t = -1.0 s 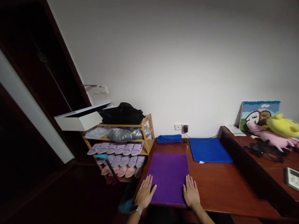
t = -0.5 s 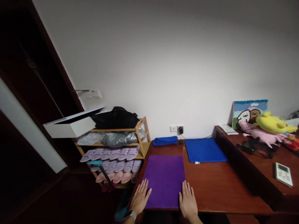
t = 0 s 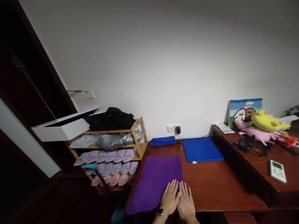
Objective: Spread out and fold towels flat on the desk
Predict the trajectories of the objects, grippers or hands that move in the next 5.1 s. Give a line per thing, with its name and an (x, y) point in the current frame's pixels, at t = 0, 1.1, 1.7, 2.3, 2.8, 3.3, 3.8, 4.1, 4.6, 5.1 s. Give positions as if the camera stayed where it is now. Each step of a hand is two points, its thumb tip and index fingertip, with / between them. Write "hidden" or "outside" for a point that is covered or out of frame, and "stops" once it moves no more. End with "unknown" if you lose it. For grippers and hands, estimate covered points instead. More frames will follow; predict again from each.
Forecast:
left hand: (179, 193)/(179, 180) (155, 191)/(153, 181) (175, 187)/(175, 176) (155, 182)/(153, 173) (155, 183)/(153, 173) (157, 181)/(156, 172) (171, 175)/(170, 167) (155, 174)/(152, 167) stops
right hand: (178, 196)/(178, 184) (182, 194)/(184, 184) (182, 194)/(182, 184) (182, 193)/(184, 183) (179, 176)/(181, 169) (179, 176)/(181, 169) (179, 178)/(181, 170) (179, 177)/(182, 170) (178, 166)/(181, 160) (178, 167)/(180, 161)

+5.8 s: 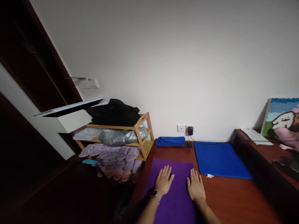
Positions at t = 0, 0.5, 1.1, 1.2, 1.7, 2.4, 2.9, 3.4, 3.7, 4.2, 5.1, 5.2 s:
left hand: (173, 176)/(171, 167) (162, 173)/(160, 165) (166, 173)/(164, 164) (173, 173)/(172, 164) (164, 166)/(163, 159) (182, 170)/(182, 161) (163, 166)/(159, 160) (161, 166)/(158, 160) (161, 166)/(158, 159) (187, 180)/(187, 169) (159, 180)/(156, 170) (159, 179)/(156, 170)
right hand: (188, 179)/(191, 170) (188, 174)/(191, 167) (187, 170)/(191, 163) (187, 170)/(190, 163) (187, 170)/(190, 162) (187, 170)/(190, 163) (187, 170)/(190, 162) (188, 171)/(191, 164) (187, 179)/(191, 171) (188, 181)/(190, 171) (188, 185)/(191, 176) (187, 190)/(191, 180)

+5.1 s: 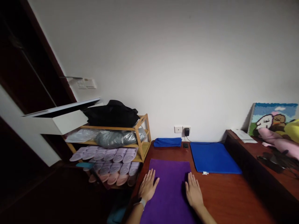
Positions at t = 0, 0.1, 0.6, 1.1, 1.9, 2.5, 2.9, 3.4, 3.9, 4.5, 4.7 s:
left hand: (158, 178)/(155, 169) (158, 178)/(155, 169) (164, 176)/(161, 167) (168, 190)/(166, 178) (157, 188)/(154, 177) (174, 203)/(174, 189) (151, 202)/(149, 188) (151, 202)/(148, 188) (183, 217)/(184, 199) (150, 213)/(149, 197) (149, 214)/(149, 197)
right hand: (186, 181)/(189, 173) (185, 185)/(188, 176) (186, 188)/(189, 178) (186, 188)/(188, 179) (187, 204)/(190, 191) (187, 203)/(190, 191) (188, 205)/(191, 192) (190, 218)/(190, 202) (188, 219)/(188, 204) (189, 218)/(190, 203) (188, 214)/(190, 200)

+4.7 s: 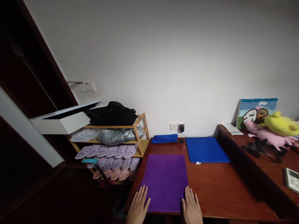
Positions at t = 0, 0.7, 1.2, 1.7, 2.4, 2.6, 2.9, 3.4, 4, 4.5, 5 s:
left hand: (148, 200)/(148, 186) (162, 188)/(161, 177) (168, 180)/(167, 171) (157, 178)/(155, 169) (154, 177)/(153, 169) (148, 176)/(145, 169) (171, 171)/(170, 163) (160, 168)/(157, 161) (157, 169)/(155, 162) (172, 165)/(171, 158) (156, 160)/(154, 155)
right hand: (182, 198)/(184, 187) (181, 184)/(183, 175) (181, 184)/(183, 175) (180, 180)/(183, 172) (180, 171)/(183, 164) (180, 171)/(182, 164) (180, 171)/(183, 164) (180, 171)/(183, 164) (178, 162)/(181, 156) stops

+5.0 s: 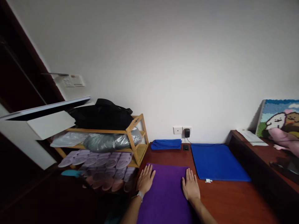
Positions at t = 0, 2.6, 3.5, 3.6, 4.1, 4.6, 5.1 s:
purple towel: (166, 194) outside (249, 173) (237, 152) (220, 161) (218, 161) (219, 164)
left hand: (156, 172)/(153, 165) outside (209, 135)/(204, 136) (206, 126)/(203, 128) (198, 171)/(200, 173) (200, 176)/(204, 171) (202, 180)/(206, 177)
right hand: (183, 178)/(187, 170) outside (283, 137)/(274, 137) (271, 128)/(264, 128) (250, 170)/(244, 167) (248, 179)/(243, 171) (248, 185)/(241, 178)

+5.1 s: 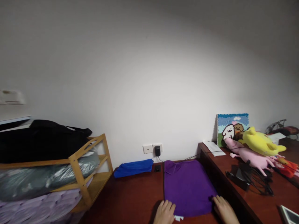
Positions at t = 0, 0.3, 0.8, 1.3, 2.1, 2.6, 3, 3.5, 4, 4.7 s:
purple towel: (188, 187) (190, 193) stops
left hand: (172, 212)/(175, 207) (183, 214)/(187, 208) (162, 176)/(162, 171) (184, 202)/(184, 191) outside/(172, 208) outside outside outside outside outside
right hand: (217, 206)/(211, 200) (214, 211)/(209, 202) (209, 209)/(206, 199) (210, 206)/(207, 195) (216, 220)/(212, 205) outside/(190, 216) (190, 220)/(192, 204) (187, 205)/(189, 193) (154, 184)/(153, 183) (146, 175)/(145, 170)

